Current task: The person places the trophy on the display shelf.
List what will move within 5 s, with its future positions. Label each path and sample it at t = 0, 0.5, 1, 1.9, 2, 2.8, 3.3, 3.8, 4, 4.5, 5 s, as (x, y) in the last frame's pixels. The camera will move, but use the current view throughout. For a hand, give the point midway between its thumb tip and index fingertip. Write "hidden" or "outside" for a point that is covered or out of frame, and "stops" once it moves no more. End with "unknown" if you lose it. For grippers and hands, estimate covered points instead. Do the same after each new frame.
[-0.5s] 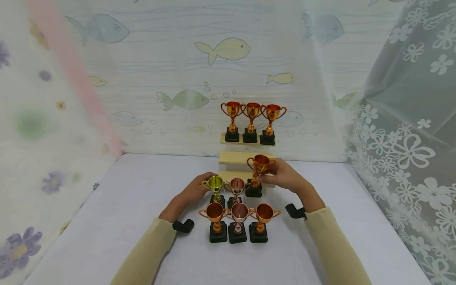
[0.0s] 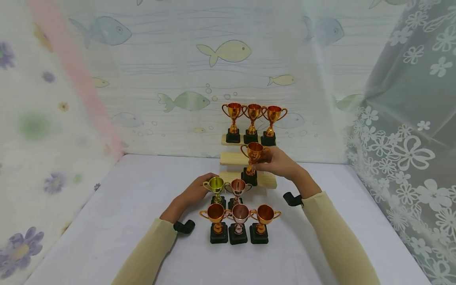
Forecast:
orange-bronze trophy with black base: (252, 163) (244, 149) (237, 145) (234, 143) stops
right hand: (249, 164) (242, 152) (234, 146) (231, 145) (232, 144) (244, 141) (257, 156) (261, 185) (260, 198) (261, 220) (259, 224)

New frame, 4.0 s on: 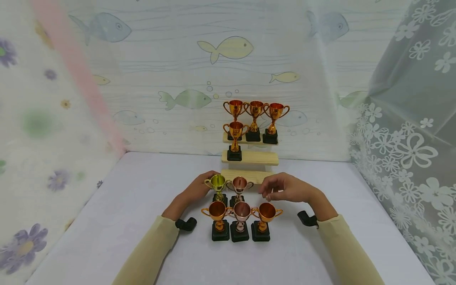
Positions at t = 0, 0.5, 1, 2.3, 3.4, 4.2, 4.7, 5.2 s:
orange-bronze trophy with black base: (264, 222) (264, 222) (264, 221) (268, 214) (269, 178) (266, 160) (262, 149) (259, 145)
right hand: (261, 196) (262, 217) (260, 221) (263, 214) (266, 179) (263, 160) (259, 148) (256, 146)

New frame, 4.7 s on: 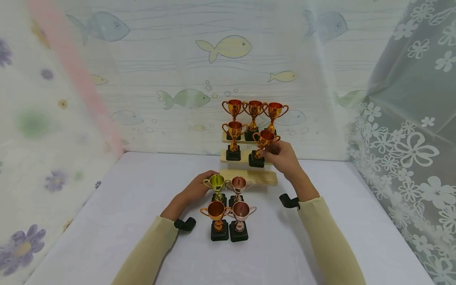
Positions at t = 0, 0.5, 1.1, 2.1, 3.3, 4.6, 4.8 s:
orange-bronze trophy with black base: (261, 149) (258, 145) (255, 143) stops
right hand: (259, 148) (255, 146) (252, 145) (254, 146) (242, 180) (238, 196) (236, 195)

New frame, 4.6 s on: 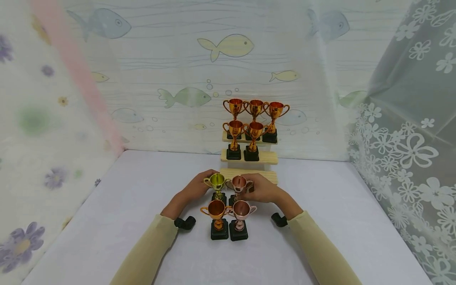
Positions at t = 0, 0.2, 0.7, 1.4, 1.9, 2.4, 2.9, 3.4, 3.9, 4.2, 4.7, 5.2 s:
rose-pink trophy with black base: (237, 192) (238, 191) (241, 189) (250, 183) (257, 175) (265, 164) (271, 158) (275, 153) (277, 150) (276, 148) (275, 146) (274, 144)
right hand: (238, 194) (236, 194) (238, 191) (245, 183) (254, 177) (263, 167) (269, 160) (273, 154) (274, 150) stops

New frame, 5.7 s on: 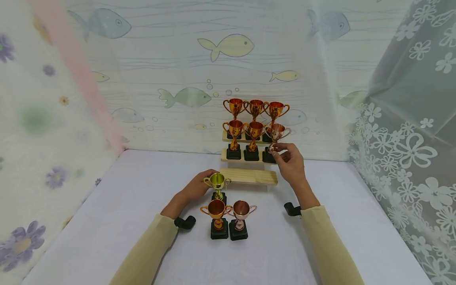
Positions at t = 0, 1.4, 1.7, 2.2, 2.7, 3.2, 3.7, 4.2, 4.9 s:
right hand: (272, 149) (264, 164) (253, 175) (246, 198) (242, 209) (239, 216) (237, 220) (237, 221) (236, 215)

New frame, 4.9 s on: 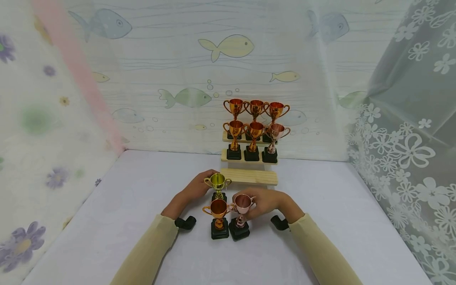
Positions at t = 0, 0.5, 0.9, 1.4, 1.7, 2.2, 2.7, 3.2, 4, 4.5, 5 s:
rose-pink trophy with black base: (241, 216) (244, 211) (246, 205) (247, 190) (247, 178) (244, 167) (238, 161) (234, 160) stops
right hand: (237, 214) (238, 208) (241, 204) (246, 190) (244, 178) (242, 168) (237, 161) (232, 161) (230, 163) (232, 163) (229, 171)

